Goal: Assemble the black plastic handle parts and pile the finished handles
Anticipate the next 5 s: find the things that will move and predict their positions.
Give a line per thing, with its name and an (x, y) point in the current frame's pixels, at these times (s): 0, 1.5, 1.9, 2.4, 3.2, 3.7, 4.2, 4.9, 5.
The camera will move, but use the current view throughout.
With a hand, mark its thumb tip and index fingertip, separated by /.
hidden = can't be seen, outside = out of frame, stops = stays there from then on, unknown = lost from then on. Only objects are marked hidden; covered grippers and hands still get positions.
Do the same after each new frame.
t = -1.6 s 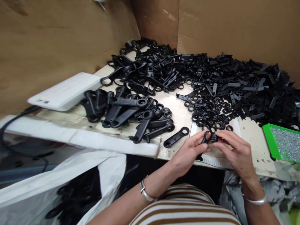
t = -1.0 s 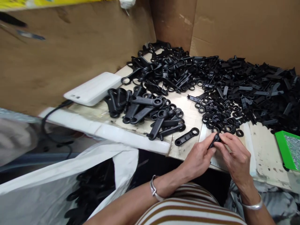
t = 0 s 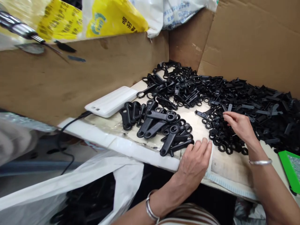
black plastic handle with ring end: (224, 111) (223, 165) (224, 162) (223, 165) (180, 130) hidden hidden hidden hidden
small black ring insert: hidden (250, 154) (230, 156) hidden hidden hidden hidden hidden hidden
black plastic handle with ring end: (202, 115) (202, 115) (202, 115) (202, 115) (202, 115) (210, 113) (226, 153) (223, 161) (225, 163)
left hand: (207, 152)/(212, 142) (233, 170)/(232, 158) (236, 172)/(240, 156) (233, 172)/(237, 163) (181, 135)/(183, 123) (173, 122)/(174, 113) (230, 160)/(232, 149) (231, 167)/(229, 154) (232, 168)/(230, 153)
right hand: (224, 115)/(221, 115) (246, 157)/(243, 148) (231, 162)/(227, 153) (233, 168)/(226, 158) (217, 118)/(213, 120) (211, 115)/(207, 113) (234, 154)/(230, 148) (243, 160)/(241, 153) (245, 162)/(243, 155)

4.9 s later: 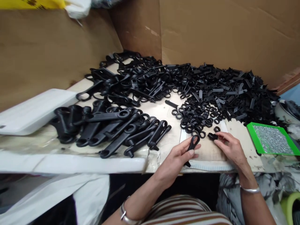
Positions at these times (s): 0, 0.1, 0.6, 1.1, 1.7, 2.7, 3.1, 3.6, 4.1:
black plastic handle with ring end: (191, 148) (194, 148) (195, 140) (200, 124) (199, 138) (184, 140) hidden hidden hidden
small black ring insert: (213, 136) (214, 137) (211, 137) (216, 137) (205, 133) hidden hidden hidden hidden
black plastic handle with ring end: hidden hidden hidden hidden hidden hidden hidden (189, 97) (195, 146)
left hand: (198, 150)/(199, 138) (200, 151)/(200, 138) (204, 145)/(199, 129) (202, 131)/(208, 118) (211, 146)/(214, 130) (181, 145)/(185, 129) (142, 135)/(153, 125) (158, 135)/(161, 123) (199, 141)/(200, 142)
right hand: (216, 140)/(215, 135) (217, 142)/(216, 136) (214, 143)/(213, 137) (216, 141)/(215, 134) (207, 136)/(204, 128) (184, 138)/(178, 138) (163, 102)/(161, 98) (197, 96)/(197, 98) (219, 138)/(216, 133)

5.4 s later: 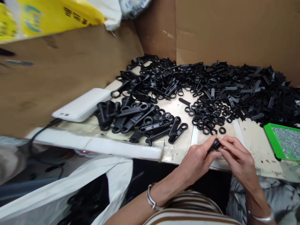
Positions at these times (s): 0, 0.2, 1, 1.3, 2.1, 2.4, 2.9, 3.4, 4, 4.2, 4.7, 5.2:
black plastic handle with ring end: hidden hidden hidden (178, 88) (214, 140) (210, 139) (208, 140) (206, 140) (179, 123) hidden hidden hidden
small black ring insert: hidden hidden hidden hidden (222, 129) (223, 131) (214, 134) (210, 136) hidden hidden hidden hidden
black plastic handle with ring end: hidden hidden hidden (162, 100) (162, 100) (162, 100) (162, 100) (162, 100) (162, 100) (162, 100) (184, 96) (208, 147)
left hand: (219, 153)/(220, 140) (218, 153)/(221, 139) (160, 121)/(161, 111) (161, 121)/(163, 113) (220, 147)/(217, 139) (217, 148)/(217, 134) (215, 147)/(218, 130) (209, 146)/(214, 138) (175, 129)/(182, 121) (157, 120)/(162, 111) (157, 106)/(158, 102) (214, 152)/(213, 149)
right hand: (222, 149)/(216, 140) (221, 150)/(213, 141) (176, 90)/(171, 88) (184, 90)/(183, 90) (224, 131)/(220, 128) (225, 132)/(221, 129) (216, 138)/(211, 130) (215, 144)/(209, 134) (184, 116)/(178, 118) (174, 101)/(170, 96) (196, 92)/(194, 94) (233, 131)/(230, 132)

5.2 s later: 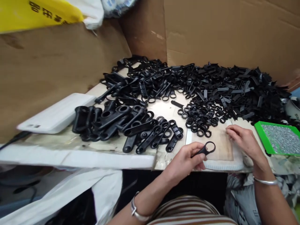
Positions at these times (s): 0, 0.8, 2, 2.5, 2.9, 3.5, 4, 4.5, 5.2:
black plastic handle with ring end: (203, 151) (190, 141) (194, 146) (149, 137) hidden hidden hidden hidden hidden
small black ring insert: hidden (221, 139) (202, 142) hidden hidden hidden hidden hidden hidden
heap of black ring-ended parts: (143, 81) (143, 81) (143, 81) (143, 81) (143, 80) (154, 82) (156, 82) (153, 80) (168, 84)
left hand: (209, 155)/(208, 152) (195, 143)/(192, 133) (201, 150)/(207, 143) (150, 138)/(157, 123) (138, 130)/(136, 117) (148, 128)/(141, 122) (148, 127)/(140, 123) (146, 127)/(139, 123) (139, 120)/(137, 115)
right hand: (227, 131)/(224, 133) (223, 136)/(222, 140) unknown

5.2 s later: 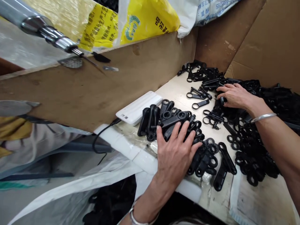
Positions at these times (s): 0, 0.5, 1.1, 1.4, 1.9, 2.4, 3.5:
black plastic handle with ring end: hidden hidden hidden hidden hidden (265, 128) (252, 208)
heap of black ring-ended parts: (223, 100) (221, 99) (216, 93) stops
left hand: (199, 141)/(197, 133) (233, 183)/(231, 166) (220, 165)/(216, 162) (220, 167)/(221, 164) (216, 173)/(220, 170) (231, 188)/(238, 187) outside/(267, 206)
right hand: (223, 104)/(218, 101) (211, 126)/(205, 121) (240, 121)/(232, 119) (237, 132)/(237, 133) (227, 124)/(229, 125) (277, 133)/(273, 139) (260, 191)/(252, 184)

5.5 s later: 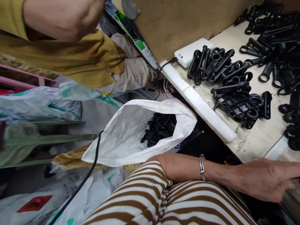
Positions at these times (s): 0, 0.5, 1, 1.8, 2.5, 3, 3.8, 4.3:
black plastic handle with ring end: hidden (292, 175) outside hidden hidden hidden hidden hidden
black plastic handle with ring end: hidden hidden (276, 70) (276, 70) (276, 75) (287, 102) outside outside
small black ring insert: hidden hidden hidden hidden (298, 175) outside outside outside
pile of black plastic handles: (230, 84) (230, 84) (230, 84) (231, 79) (254, 90) stops

